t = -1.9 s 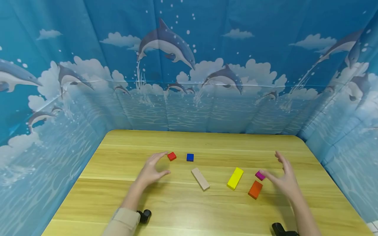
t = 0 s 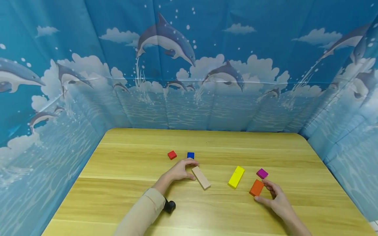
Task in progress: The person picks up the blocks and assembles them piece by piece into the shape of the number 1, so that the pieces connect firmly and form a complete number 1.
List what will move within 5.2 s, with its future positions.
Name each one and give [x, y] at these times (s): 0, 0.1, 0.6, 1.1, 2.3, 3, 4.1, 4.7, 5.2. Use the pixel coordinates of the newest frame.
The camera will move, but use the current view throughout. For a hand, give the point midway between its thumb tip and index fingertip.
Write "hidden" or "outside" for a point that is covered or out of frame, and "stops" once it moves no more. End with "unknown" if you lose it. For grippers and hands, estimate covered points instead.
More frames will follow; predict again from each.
long natural wood block: [201, 178] [201, 178] [201, 178] [202, 179] [204, 192] [207, 205] stops
left hand: [204, 171] [204, 171] [204, 172] [203, 173] [202, 191] [204, 204] stops

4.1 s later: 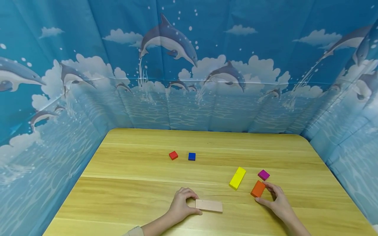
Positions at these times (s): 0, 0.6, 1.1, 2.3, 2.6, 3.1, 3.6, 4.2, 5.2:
orange rectangular block: [258, 189] [258, 190] [254, 184] [215, 185] [211, 188] [210, 190] [210, 189] [208, 192] [209, 194]
right hand: [265, 190] [265, 191] [260, 184] [221, 187] [217, 188] [216, 190] [216, 188] [215, 189] [219, 183]

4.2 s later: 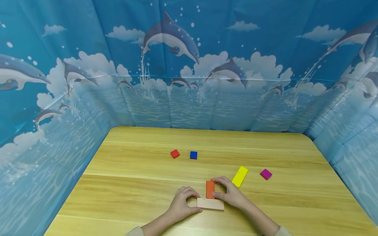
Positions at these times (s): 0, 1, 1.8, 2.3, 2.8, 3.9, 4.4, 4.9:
long yellow block: [240, 177] [240, 177] [240, 177] [240, 177] [241, 178] [240, 178] [237, 172] [226, 168]
right hand: [217, 186] [221, 180] [245, 171] [249, 175] [248, 178] [248, 179] [244, 173] [233, 168]

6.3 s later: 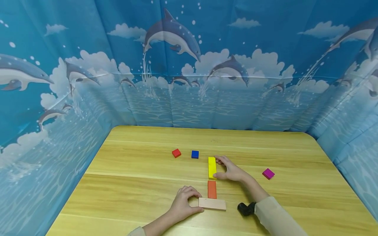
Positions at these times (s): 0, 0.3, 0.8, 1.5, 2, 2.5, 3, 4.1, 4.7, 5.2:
right hand: [220, 165] [219, 164] [219, 165] [218, 165] [219, 162] [226, 153] [248, 152] [275, 169] [275, 174] [274, 176]

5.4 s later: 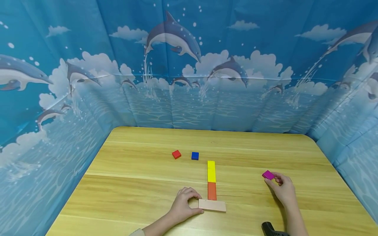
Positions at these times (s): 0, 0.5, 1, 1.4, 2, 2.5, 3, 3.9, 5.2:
magenta square block: [268, 175] [268, 175] [265, 169] [257, 161] [237, 154] [224, 153] [215, 154] [212, 155] [211, 155]
right hand: [275, 177] [275, 177] [272, 170] [263, 161] [243, 154] [230, 153] [221, 152] stops

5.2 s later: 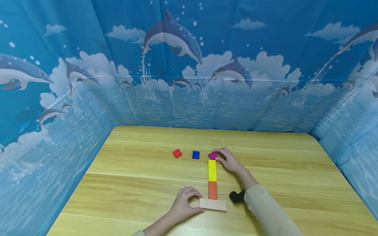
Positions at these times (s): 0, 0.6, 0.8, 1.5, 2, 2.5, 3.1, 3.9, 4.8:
left hand: [210, 204] [209, 201] [204, 191] [199, 162] [200, 157] [201, 155] [200, 154] [201, 154] [209, 157]

